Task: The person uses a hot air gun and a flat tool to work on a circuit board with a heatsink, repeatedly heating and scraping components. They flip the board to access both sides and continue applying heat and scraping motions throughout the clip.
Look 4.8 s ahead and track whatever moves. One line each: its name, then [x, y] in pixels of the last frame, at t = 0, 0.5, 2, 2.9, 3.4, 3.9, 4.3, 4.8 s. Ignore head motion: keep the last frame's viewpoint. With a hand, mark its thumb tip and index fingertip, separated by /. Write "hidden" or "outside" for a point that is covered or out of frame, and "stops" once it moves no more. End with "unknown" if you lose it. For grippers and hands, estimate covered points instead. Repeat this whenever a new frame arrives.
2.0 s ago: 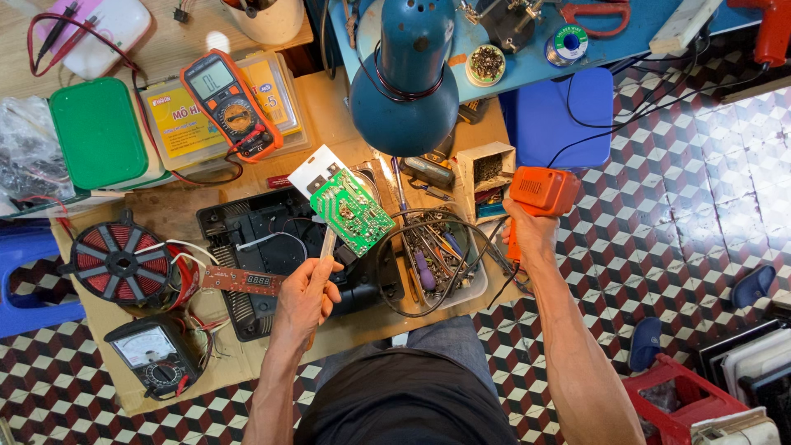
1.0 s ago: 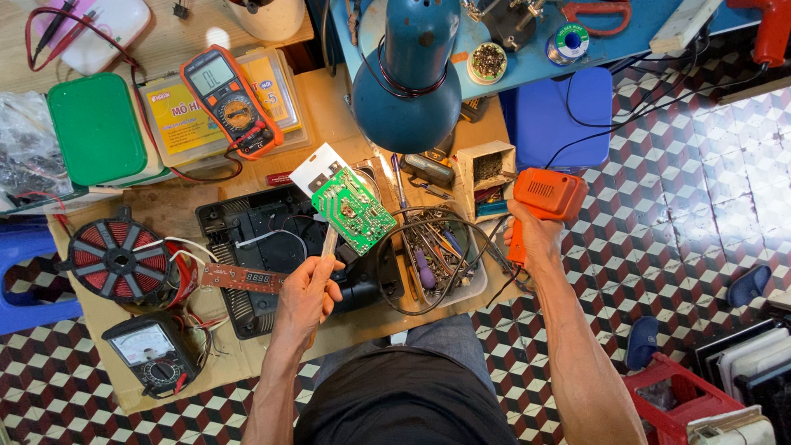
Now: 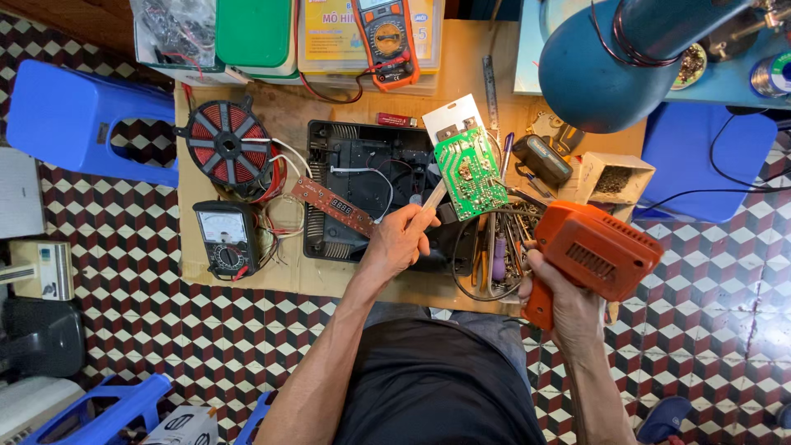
orange soldering gun: [590, 255] [561, 235] [579, 187] stops
right hand: [536, 257]/[537, 244] [510, 241]/[512, 229] [541, 215]/[536, 212] [542, 211]/[536, 214] [541, 214]/[535, 217] [541, 214]/[537, 216] stops

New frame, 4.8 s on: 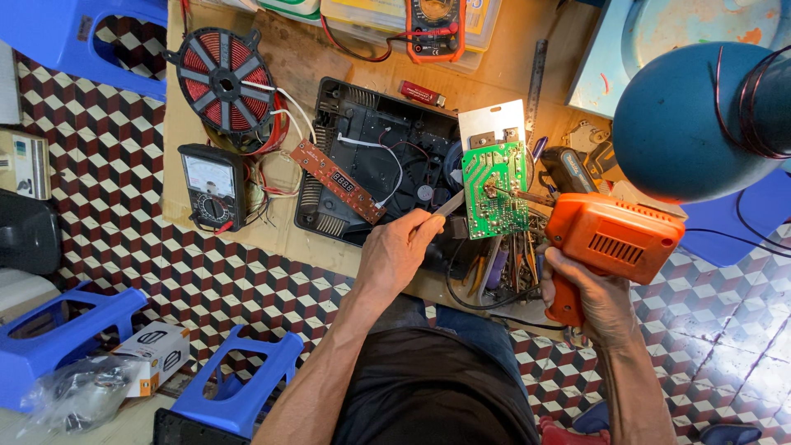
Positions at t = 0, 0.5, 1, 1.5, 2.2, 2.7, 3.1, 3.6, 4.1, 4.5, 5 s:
orange soldering gun: [607, 240] [606, 241] [606, 237] [605, 239] [601, 238] [668, 305] [662, 297] [593, 277] [565, 282] [563, 316] [563, 316]
flat knife with orange handle: [441, 213] [441, 212] [442, 212] [444, 214] [445, 212] [449, 214] [439, 216] [443, 211] [445, 219] [431, 235] [416, 236]
left hand: [438, 220]/[437, 226] [438, 220]/[434, 224] [441, 216]/[444, 239] [442, 215]/[447, 241] [442, 214]/[446, 241] [446, 216]/[449, 241] [443, 215]/[443, 240] [447, 209]/[446, 233] [449, 217]/[451, 239] [455, 217]/[452, 236] [445, 218]/[441, 238]
right hand: [552, 256]/[550, 249] [551, 259]/[549, 252] [553, 253]/[545, 249] [551, 256]/[543, 251] [549, 255]/[549, 248] [604, 292]/[596, 275] [631, 299]/[662, 311] [575, 301]/[618, 295] [557, 299]/[595, 294] [446, 257]/[439, 255] [402, 239]/[408, 236]

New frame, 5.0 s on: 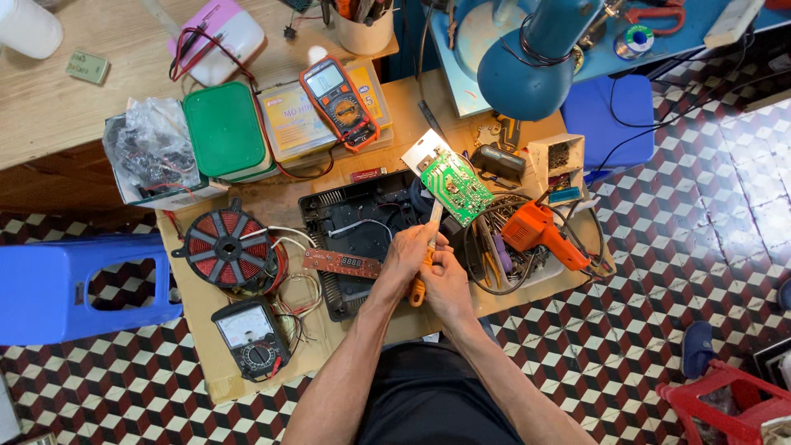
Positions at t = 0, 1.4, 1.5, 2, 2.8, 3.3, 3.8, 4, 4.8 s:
green circuit board with heatsink: [449, 179] [454, 164] [451, 164] [447, 175] [445, 183] [453, 179] [447, 181] [443, 178] [445, 170]
flat knife with orange handle: [428, 251] hidden hidden hidden [490, 191] [525, 193] [515, 192] [516, 189] [520, 181]
left hand: [434, 221]/[443, 242] [422, 145]/[417, 162] [423, 144]/[414, 162] [427, 128]/[417, 152] [443, 197]/[428, 182] [422, 178]/[398, 178] [434, 169]/[429, 177] [436, 167]/[424, 180] [432, 165]/[440, 174]
right hand: [421, 259]/[423, 259] [479, 218]/[486, 185] [480, 217]/[483, 185] [487, 213]/[479, 194] [495, 189]/[475, 199] [508, 177]/[489, 191] [500, 181]/[476, 189] [498, 176]/[475, 188] [496, 159]/[493, 178]

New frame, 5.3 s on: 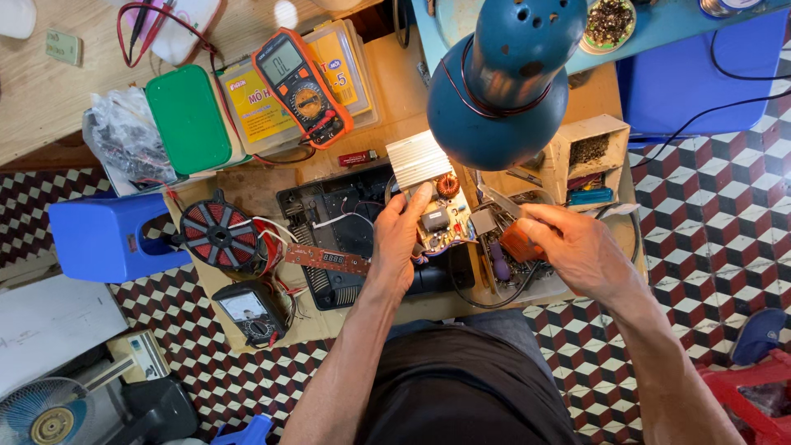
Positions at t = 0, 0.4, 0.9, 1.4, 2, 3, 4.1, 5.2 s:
green circuit board with heatsink: [431, 193] [430, 195] [431, 200] [429, 199] [430, 198] [434, 202] [434, 205] [403, 207]
flat knife with orange handle: [518, 214] [502, 220] [501, 220] [502, 218] [515, 226] [499, 217] [519, 209] [435, 228]
left hand: [424, 189]/[432, 191] [428, 193]/[431, 191] [428, 196]/[432, 193] [418, 198]/[430, 193] [417, 197]/[430, 192] [420, 198]/[434, 199] [417, 199]/[434, 198] [380, 200]/[414, 199]
right hand: [529, 224]/[521, 217] [503, 227]/[500, 217] [502, 226]/[500, 220] [501, 223]/[499, 217] [523, 222]/[514, 236] [495, 227]/[493, 208] [514, 225]/[511, 204] [427, 261]/[427, 232]

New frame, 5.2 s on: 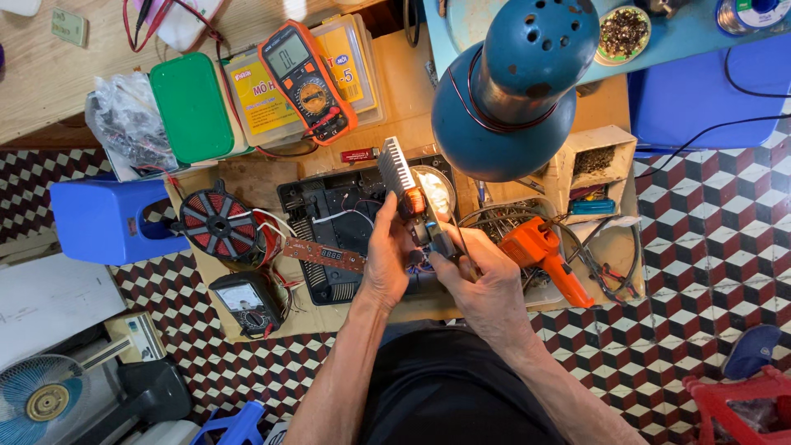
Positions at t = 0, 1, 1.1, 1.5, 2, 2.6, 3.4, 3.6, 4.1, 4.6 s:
green circuit board with heatsink: [410, 206] [399, 233] [396, 236] [389, 223] [393, 226] [392, 224] [395, 201] [395, 198] [398, 201] [405, 206]
orange soldering gun: [536, 247] [536, 247] [536, 247] [536, 247] [536, 247] [537, 239] [747, 170] outside outside outside
flat knife with orange handle: [442, 230] [509, 341] [584, 367] [574, 342] [542, 315] [598, 305] outside outside outside [652, 231]
left hand: [387, 198]/[422, 199] [369, 205]/[394, 187] [362, 209]/[382, 187] [371, 220]/[373, 194] [378, 225]/[379, 201] [380, 223]/[379, 200] [379, 195]/[378, 174] [382, 194]/[381, 172] [389, 199]/[381, 182] [398, 205]/[394, 179]
right hand: [433, 263]/[434, 234] [545, 272]/[541, 260] [597, 275]/[590, 263] [563, 296]/[560, 272] [518, 277]/[525, 245] [552, 283]/[579, 267] [786, 246]/[765, 249] outside outside [583, 213]/[583, 193]

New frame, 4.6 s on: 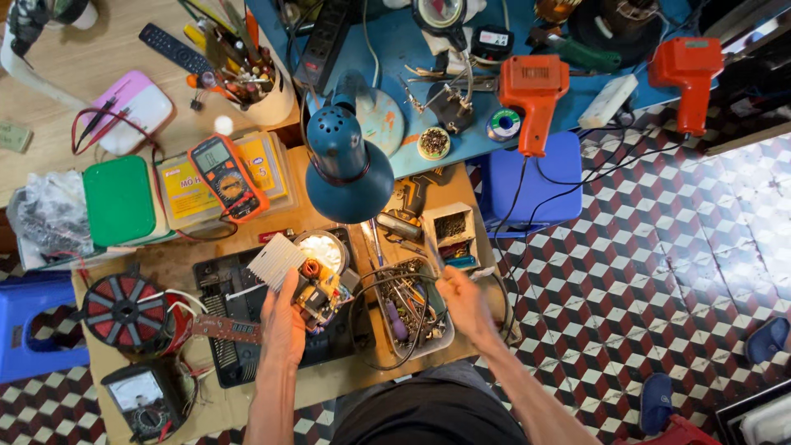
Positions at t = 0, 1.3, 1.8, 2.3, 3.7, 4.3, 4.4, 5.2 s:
green circuit board with heatsink: [299, 279] [300, 278] [289, 279] [293, 277] [311, 270] [298, 284] [294, 288] [371, 297]
flat knife with orange handle: [438, 263] [347, 284] [347, 284] [347, 284] [347, 284] [347, 284] [347, 284] hidden
green utility knife: hidden hidden [362, 334] [345, 319] [369, 301] [339, 326] [330, 331] [401, 334]
left hand: [290, 275]/[292, 262] [284, 269]/[305, 264] [275, 262]/[302, 259] [269, 259]/[301, 254] [294, 253]/[313, 256] [254, 250]/[297, 251] [250, 253]/[294, 255] [335, 255]/[366, 271]
right hand: [437, 282]/[439, 271] [511, 159]/[509, 148] [354, 314]/[350, 291] [335, 301]/[326, 270] [345, 282]/[338, 266] [319, 296]/[312, 294] [308, 300]/[302, 294] [379, 300]/[380, 298]

